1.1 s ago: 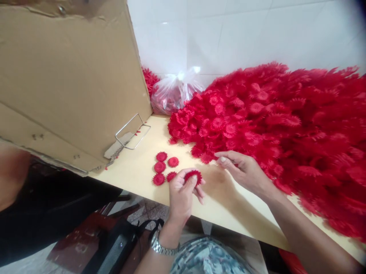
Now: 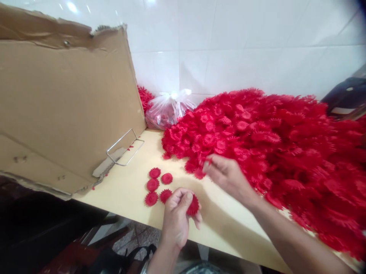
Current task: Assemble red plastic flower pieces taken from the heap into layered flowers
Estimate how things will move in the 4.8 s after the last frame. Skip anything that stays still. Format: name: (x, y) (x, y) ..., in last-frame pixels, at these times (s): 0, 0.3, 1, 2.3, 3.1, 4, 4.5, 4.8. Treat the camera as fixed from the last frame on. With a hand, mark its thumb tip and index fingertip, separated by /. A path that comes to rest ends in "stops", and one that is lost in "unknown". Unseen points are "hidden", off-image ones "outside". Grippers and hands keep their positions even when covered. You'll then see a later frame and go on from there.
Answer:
stack of red plastic flower pieces: (192, 205) (188, 199) (197, 201) (198, 191) (214, 201) (204, 198) (191, 197) (192, 195)
left hand: (195, 190)/(194, 198) (195, 193)/(193, 190) (195, 185)/(195, 198) (205, 183)/(202, 185) (211, 193)/(219, 192) (198, 192)/(203, 196) (188, 190)/(193, 193) (188, 189)/(192, 190)
right hand: (207, 162)/(204, 167) (221, 147)/(216, 139) (203, 187)/(200, 194) (209, 190)/(202, 180) (212, 200)/(211, 198) (199, 198)/(198, 194) (214, 178)/(205, 175) (206, 182)/(203, 172)

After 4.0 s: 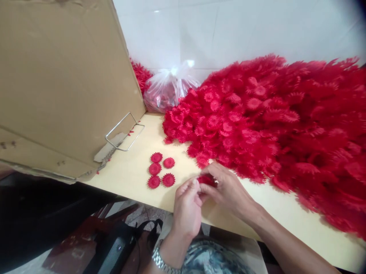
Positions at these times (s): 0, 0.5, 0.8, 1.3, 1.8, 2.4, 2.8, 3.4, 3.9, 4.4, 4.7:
stack of red plastic flower pieces: (206, 182) (192, 181) (194, 179) (200, 181) (199, 178) (201, 183) (198, 187) (196, 179) (199, 178) (195, 183) (199, 185)
red plastic flower piece: hidden hidden hidden hidden hidden hidden (209, 180) (214, 175) (214, 175) (218, 179) (219, 182)
left hand: (199, 176)/(205, 180) (189, 175)/(194, 177) (189, 173)/(194, 174) (195, 177)/(199, 176) (194, 178)/(198, 178) (197, 179)/(201, 180) (195, 180)/(198, 186) (192, 174)/(196, 173) (208, 176)/(206, 176) (203, 181)/(200, 180) (210, 180)/(209, 185)
right hand: (201, 182)/(200, 178) (218, 162)/(208, 159) (209, 166)/(206, 156) (210, 171)/(213, 183) (203, 174)/(202, 167) (207, 174)/(209, 183) (209, 176)/(207, 182) (220, 167)/(216, 171) (216, 176)/(211, 170) (217, 177)/(214, 171) (214, 182)/(210, 171)

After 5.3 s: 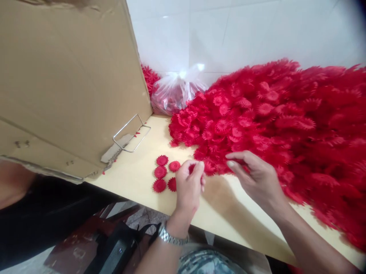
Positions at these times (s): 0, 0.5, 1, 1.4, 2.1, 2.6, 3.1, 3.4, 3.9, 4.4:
stack of red plastic flower pieces: (193, 170) (190, 184) (191, 188) (203, 189) (210, 195) (215, 200) (214, 203) (218, 204) (218, 203) (215, 197)
left hand: (203, 163)/(202, 168) (194, 172)/(194, 173) (197, 182)/(195, 176) (208, 186)/(206, 185) (216, 190)/(214, 198) (221, 195)/(221, 196) (220, 196)/(218, 203) (225, 199)/(220, 196) (216, 190)/(223, 187) (210, 187)/(215, 185)
right hand: (228, 164)/(225, 161) (228, 183)/(223, 183) (219, 185)/(220, 188) (222, 164)/(222, 167) (216, 198)/(220, 198) (222, 197)/(220, 200) (225, 193)/(221, 198) (222, 194)/(223, 200) (219, 193)/(214, 191) (219, 189)/(218, 191)

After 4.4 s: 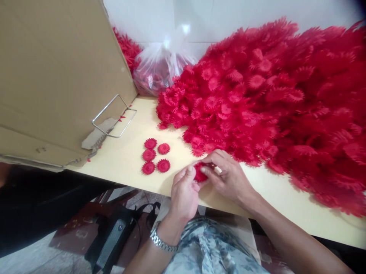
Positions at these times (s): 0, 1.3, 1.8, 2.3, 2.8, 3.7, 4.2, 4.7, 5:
stack of red plastic flower pieces: (201, 173) (195, 173) (198, 172) (191, 171) (198, 174) (196, 174) (193, 170) (196, 173) (191, 172)
left hand: (195, 164)/(201, 162) (190, 163)/(196, 162) (192, 162)/(198, 162) (186, 162)/(193, 162) (192, 164)/(199, 165) (191, 164)/(197, 162) (186, 162)/(194, 161) (190, 164)/(195, 164) (185, 163)/(192, 164)
right hand: (205, 165)/(204, 168) (212, 151)/(209, 158) (196, 168)/(194, 169) (222, 147)/(212, 145) (201, 165)/(197, 171) (200, 164)/(197, 170) (209, 152)/(207, 142) (202, 163)/(197, 168) (227, 138)/(218, 132)

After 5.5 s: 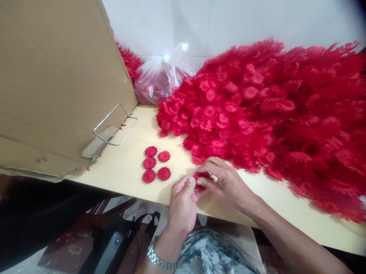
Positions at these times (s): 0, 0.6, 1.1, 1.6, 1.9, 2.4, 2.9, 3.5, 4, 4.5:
stack of red plastic flower pieces: (201, 180) (194, 176) (203, 181) (204, 180) (203, 181) (202, 181) (202, 181) (192, 180) (189, 179) (199, 183)
red plastic flower piece: hidden hidden hidden hidden hidden hidden (215, 165) (216, 167) (226, 172) (209, 173)
left hand: (197, 175)/(203, 176) (190, 169)/(195, 172) (201, 172)/(206, 172) (201, 174)/(206, 171) (203, 176)/(206, 174) (199, 174)/(201, 181) (198, 178)/(199, 180) (196, 172)/(196, 175) (196, 167)/(195, 175) (199, 169)/(202, 176)
right hand: (199, 177)/(196, 179) (225, 142)/(216, 135) (205, 172)/(202, 182) (206, 173)/(204, 173) (209, 173)/(206, 178) (199, 187)/(200, 178) (219, 162)/(219, 170) (210, 170)/(220, 180) (218, 168)/(222, 178) (209, 170)/(203, 170)

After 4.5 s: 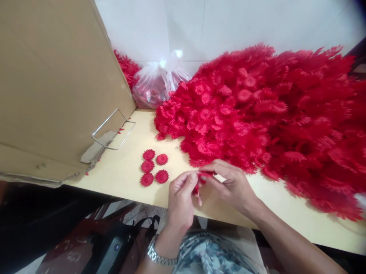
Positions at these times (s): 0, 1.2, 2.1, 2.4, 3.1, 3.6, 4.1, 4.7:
stack of red plastic flower pieces: (196, 185) (194, 195) (195, 185) (199, 188) (195, 192) (197, 187) (193, 189) (197, 183)
left hand: (195, 171)/(198, 177) (197, 179)/(194, 194) (197, 175)/(195, 186) (199, 180)/(198, 190) (197, 177)/(192, 193) (199, 182)/(196, 189) (196, 176)/(192, 189) (197, 182)/(195, 189)
right hand: (205, 172)/(200, 171) (197, 188)/(198, 188) (203, 177)/(203, 178) (201, 179)/(206, 188) (198, 186)/(200, 187) (223, 145)/(223, 151) (200, 182)/(200, 180) (226, 148)/(227, 153)

